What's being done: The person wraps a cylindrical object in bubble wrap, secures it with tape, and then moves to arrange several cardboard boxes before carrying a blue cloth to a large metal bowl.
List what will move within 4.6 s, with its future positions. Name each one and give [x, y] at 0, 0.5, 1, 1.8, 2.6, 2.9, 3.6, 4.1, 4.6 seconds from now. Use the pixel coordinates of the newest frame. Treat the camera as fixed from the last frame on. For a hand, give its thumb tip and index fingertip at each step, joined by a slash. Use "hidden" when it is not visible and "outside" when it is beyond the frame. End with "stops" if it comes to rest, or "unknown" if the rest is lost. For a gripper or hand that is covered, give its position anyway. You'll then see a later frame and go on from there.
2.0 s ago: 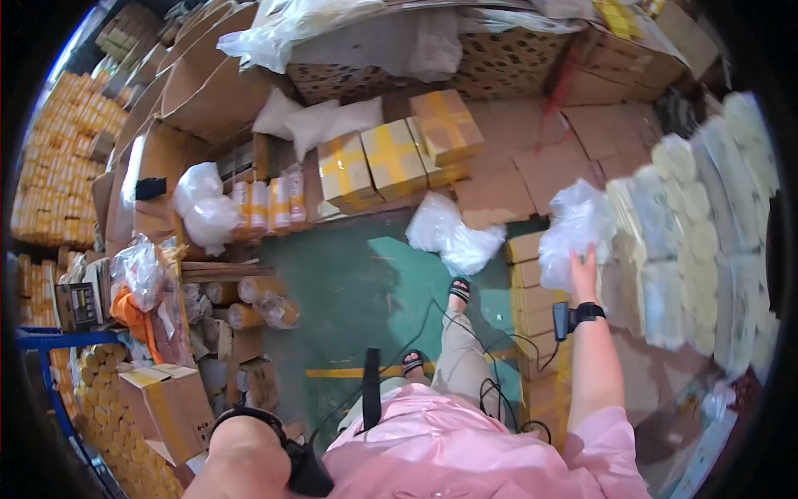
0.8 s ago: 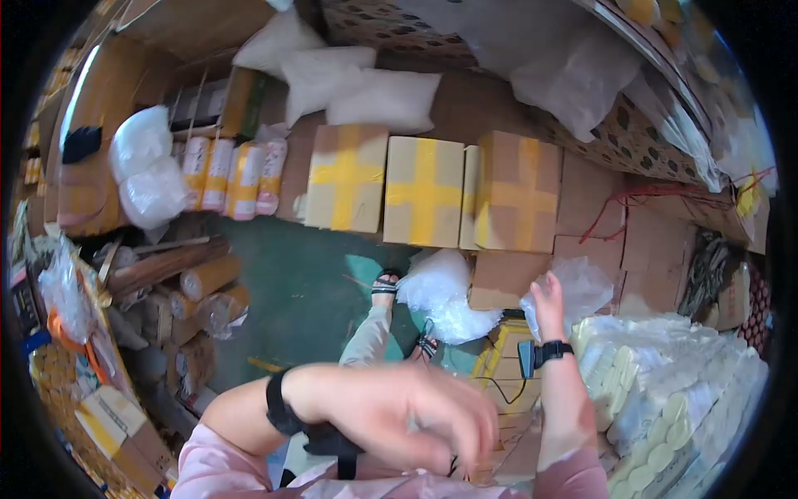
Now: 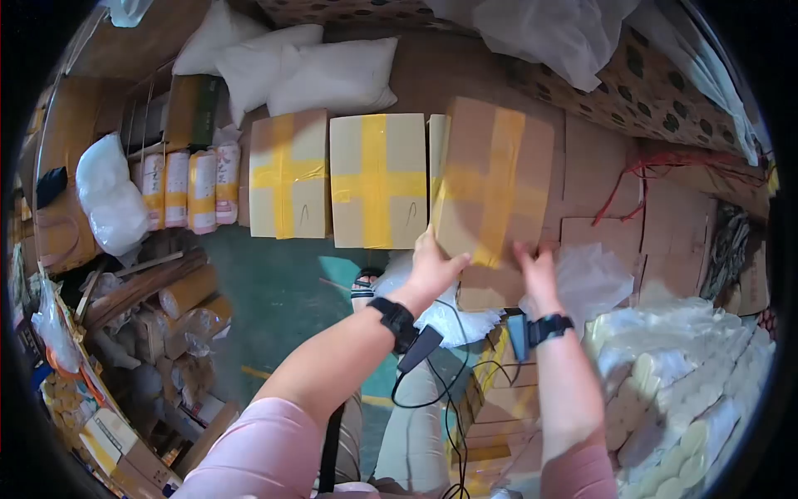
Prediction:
cardboard box with yellow tape cross: [495, 183] [484, 215] [369, 311] [265, 217] [483, 183] stops
cardboard box with yellow tape cross and pen mark: [289, 173] [289, 173] [289, 173] [289, 173] [289, 173] [289, 173] [295, 173] [300, 172] [284, 203]
left hand: [460, 252]/[439, 224] [442, 271]/[418, 234] [317, 373]/[317, 328] [223, 302]/[236, 263] [435, 242]/[410, 198] [411, 247]/[395, 211] [260, 224]/[241, 226] [253, 218]/[262, 214] [239, 246]/[255, 242]
right hand: [516, 245]/[526, 240] [505, 282]/[503, 272] [406, 379]/[422, 343] [294, 277]/[325, 232] [527, 213]/[531, 200] [537, 242]/[541, 230] [326, 240]/[337, 249] [302, 228]/[329, 217] [303, 247]/[324, 234]

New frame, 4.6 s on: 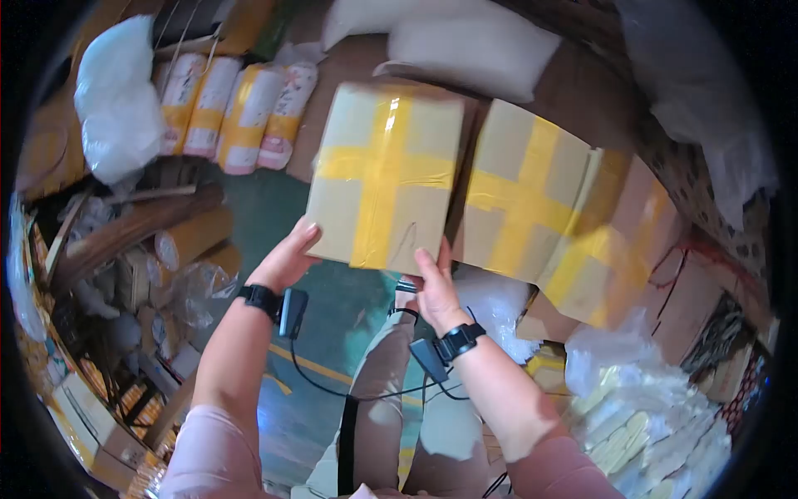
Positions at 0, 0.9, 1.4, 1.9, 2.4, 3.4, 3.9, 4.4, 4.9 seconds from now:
cardboard box with yellow tape cross and pen mark: [387, 175] [527, 200] [513, 195] stops
left hand: [313, 221]/[328, 214] [467, 273]/[452, 221] [468, 252]/[455, 227] [463, 251]/[466, 247] [368, 297]/[359, 284] [504, 474]/[495, 465] outside outside outside
right hand: [416, 251]/[432, 233] [545, 305]/[549, 278] [573, 338]/[563, 328] [594, 336]/[602, 328] [447, 462]/[445, 456] outside/[277, 498] [236, 472]/[237, 473] outside outside

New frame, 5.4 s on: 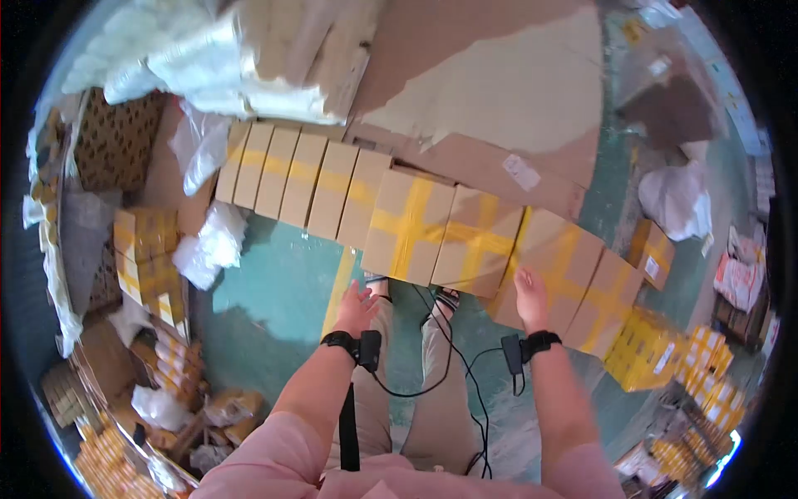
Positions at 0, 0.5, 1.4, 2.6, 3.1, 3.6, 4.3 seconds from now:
cardboard box with yellow tape cross: [408, 227] [405, 224] [365, 264] [412, 218] stops
cardboard box with wrinkled yellow tape cross: [478, 242] [478, 242] [478, 242] [479, 240] [471, 258] stops
left hand: [355, 281]/[357, 284] [372, 257]/[382, 258] [322, 289]/[336, 289] [438, 262]/[450, 267] [422, 276]/[436, 281] [420, 283]/[442, 281] [415, 284]/[436, 281]
right hand: [516, 276]/[518, 270] [424, 200]/[432, 177] [395, 242]/[411, 221] [484, 210]/[502, 199] [488, 230]/[495, 217] [479, 229]/[490, 221] [475, 228]/[494, 220]

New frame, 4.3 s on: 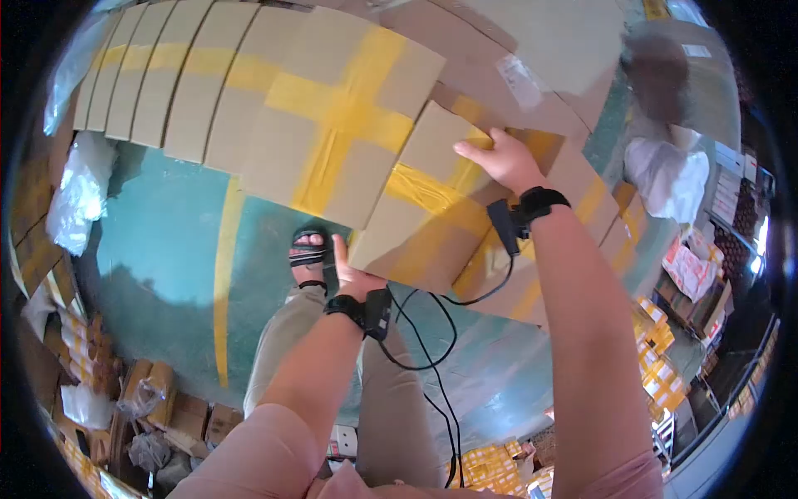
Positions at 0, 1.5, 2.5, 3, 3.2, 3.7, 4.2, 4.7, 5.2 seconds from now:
cardboard box with wrinkled yellow tape cross: [430, 202] [603, 359] [498, 264] [456, 186] [443, 176] [442, 183] [442, 183] hidden hidden
left hand: [336, 235]/[370, 229] [571, 376]/[576, 371] [364, 349]/[402, 316] [368, 230]/[402, 221] [370, 230]/[392, 214] [214, 415]/[218, 397] outside outside [600, 433]/[598, 426]
right hand: [458, 149]/[483, 141] [644, 335]/[638, 330] [594, 190]/[597, 156] [501, 124]/[519, 112] [489, 137]/[501, 114] [615, 365]/[642, 316] [644, 416]/[650, 380] outside [232, 487]/[219, 475]

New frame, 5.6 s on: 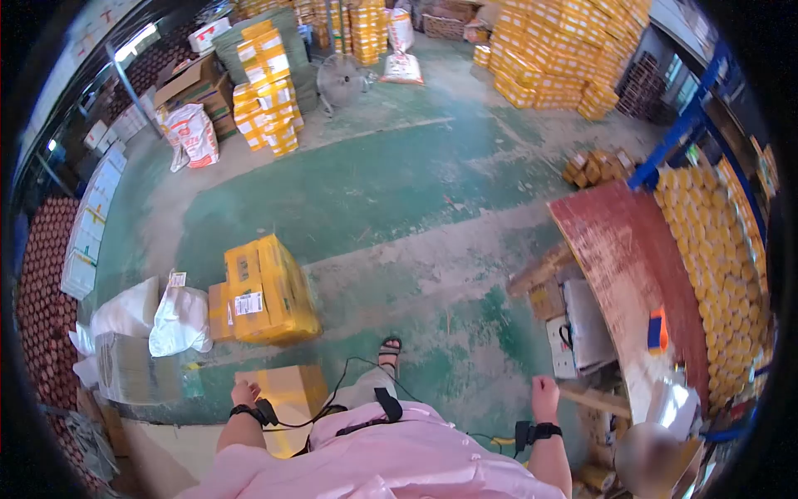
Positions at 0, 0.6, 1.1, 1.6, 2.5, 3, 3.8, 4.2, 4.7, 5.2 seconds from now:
blue cloth: [650, 181] [650, 181] [650, 181] [650, 181] [646, 182] [618, 125] [576, 67] [565, 79] [576, 92] [590, 134]
left hand: [241, 378]/[246, 379] [311, 191]/[315, 193] [353, 147]/[352, 152] [401, 92]/[402, 97] [482, 65]/[480, 68] [511, 66]/[511, 68] [490, 76]/[489, 78] [508, 100]/[506, 103] [463, 65]/[463, 68] [499, 54]/[499, 57]
right hand: [536, 381]/[537, 381] [587, 309]/[581, 317] [588, 172]/[586, 175] [580, 134]/[581, 138] [650, 186]/[640, 184] [656, 129]/[663, 137] [586, 59]/[587, 67] [566, 68]/[567, 75] [580, 86]/[582, 92] [594, 136]/[595, 140]

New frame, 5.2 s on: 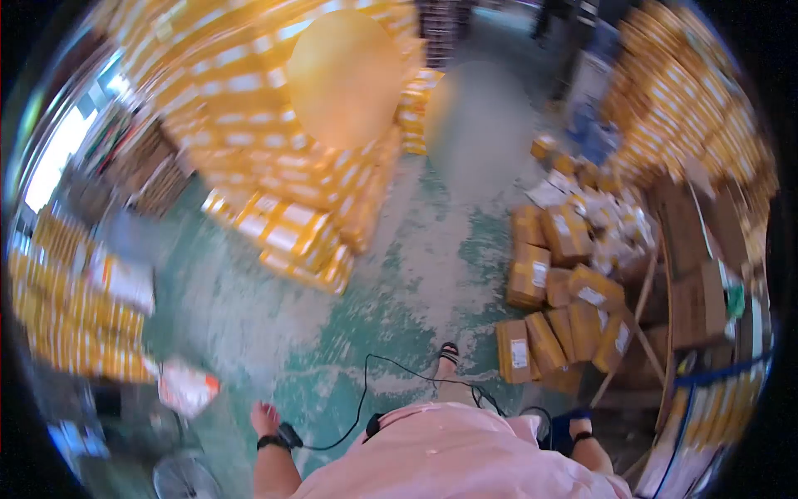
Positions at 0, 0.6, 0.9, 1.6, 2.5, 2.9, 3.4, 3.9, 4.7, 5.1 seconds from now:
blue cloth: [564, 430] [573, 275] [567, 304] [614, 150] [556, 170] [557, 163] [543, 147] [508, 144] [511, 76] [492, 53]
narrow cardboard parcel with yellow tape: [586, 327] [586, 327] [586, 327] [586, 327] [593, 316] [587, 316] [562, 241] [573, 236] stops
left hand: [256, 403]/[261, 402] [287, 273]/[291, 276] [316, 210]/[321, 214] [572, 180]/[590, 173] [539, 170]/[536, 171] [538, 164]/[536, 165] [525, 152]/[523, 152] [497, 145]/[492, 143] [489, 79]/[491, 85] [472, 57]/[475, 62]
right hand: [569, 417]/[571, 415] [569, 325]/[571, 325] [563, 342]/[565, 343] [581, 182]/[579, 188] [589, 265]/[601, 286] [588, 277]/[600, 294] [579, 215]/[579, 229] [569, 228]/[579, 226] [584, 251]/[586, 260] [569, 151]/[573, 156]

